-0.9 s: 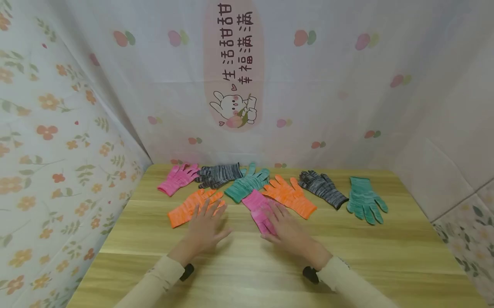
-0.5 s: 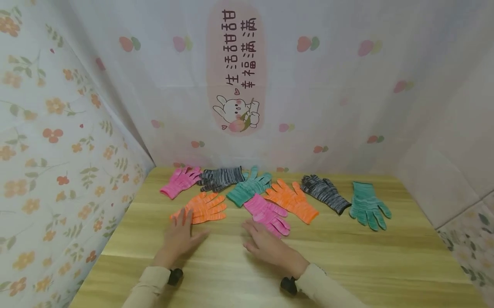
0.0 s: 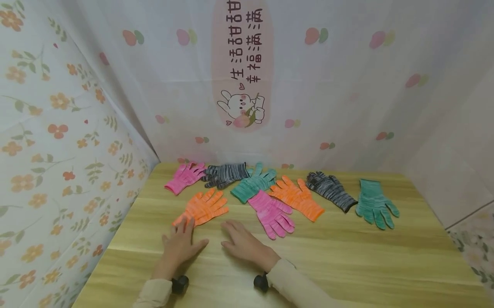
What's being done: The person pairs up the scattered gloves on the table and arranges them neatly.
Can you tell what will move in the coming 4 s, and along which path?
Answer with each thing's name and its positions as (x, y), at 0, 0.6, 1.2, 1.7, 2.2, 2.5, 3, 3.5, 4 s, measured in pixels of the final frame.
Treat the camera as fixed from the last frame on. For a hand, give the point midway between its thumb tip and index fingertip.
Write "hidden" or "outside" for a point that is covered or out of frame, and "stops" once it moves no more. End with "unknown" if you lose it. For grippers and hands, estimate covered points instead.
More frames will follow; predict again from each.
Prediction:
orange knit glove: (201, 210) (204, 219) (207, 222) (208, 224) (205, 224) (203, 225) (199, 223) stops
left hand: (202, 230) (203, 241) (204, 247) (203, 251) (195, 253) (185, 249) stops
right hand: (224, 234) (218, 233) (214, 239) (210, 250) (207, 254) (206, 253) (208, 250) (278, 213) (323, 211)

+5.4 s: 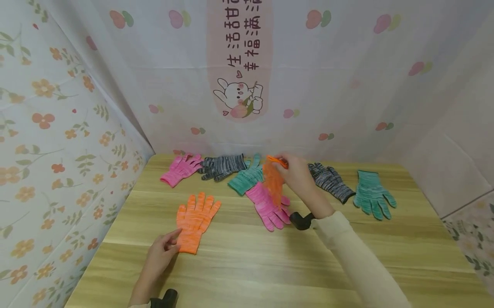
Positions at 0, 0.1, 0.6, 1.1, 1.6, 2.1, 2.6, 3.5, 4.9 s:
orange knit glove: (273, 180) (259, 183) (213, 180) (199, 205) (196, 212) (196, 218) stops
left hand: (181, 238) (181, 238) (182, 238) (182, 238) (179, 240) (180, 241) (178, 239) (183, 233) (185, 212)
right hand: (274, 163) (261, 164) (216, 171) (190, 223) (190, 237) (191, 246) (190, 249) (195, 243) (198, 239)

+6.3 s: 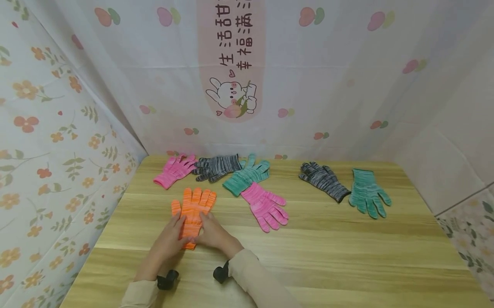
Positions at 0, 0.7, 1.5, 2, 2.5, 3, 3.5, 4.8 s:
pink knit glove: (265, 206) (265, 206) (276, 204) (268, 205) (254, 212) (238, 223) (236, 224) (232, 225)
left hand: (189, 228) (197, 222) (262, 212) (259, 223) (255, 236) (237, 248) (235, 230) (229, 236)
right hand: (197, 226) (204, 220) (266, 219) (270, 222) (263, 223) (247, 235) (243, 237) (241, 232)

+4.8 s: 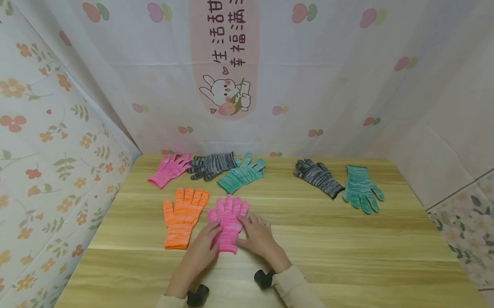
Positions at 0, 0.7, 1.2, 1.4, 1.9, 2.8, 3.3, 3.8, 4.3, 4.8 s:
pink knit glove: (170, 169) (170, 169) (170, 169) (170, 169) (170, 169) (169, 170) (172, 168) (167, 169) (166, 166) (204, 166)
left hand: (224, 234) (231, 231) (230, 230) (229, 227) (186, 194) (159, 195) (167, 195) (165, 191) (156, 164) (203, 150)

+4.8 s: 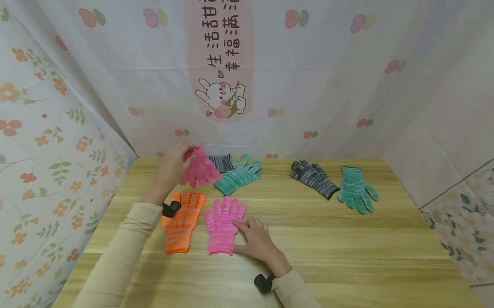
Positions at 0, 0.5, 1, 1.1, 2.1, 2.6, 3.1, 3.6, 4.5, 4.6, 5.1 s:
pink knit glove: (200, 168) (226, 180) (232, 197) (232, 208) (225, 222) stops
left hand: (199, 152) (227, 167) (235, 187) (235, 203) (197, 234) (211, 235) (218, 244) (213, 247) (217, 243) stops

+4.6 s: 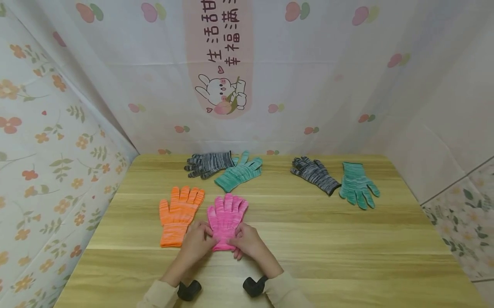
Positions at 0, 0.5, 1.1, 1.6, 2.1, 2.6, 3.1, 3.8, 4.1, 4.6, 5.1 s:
left hand: (217, 240) (216, 238) (215, 239) (218, 234) (226, 227) (227, 230) (215, 228) (216, 228) (217, 227) (216, 226) (224, 225)

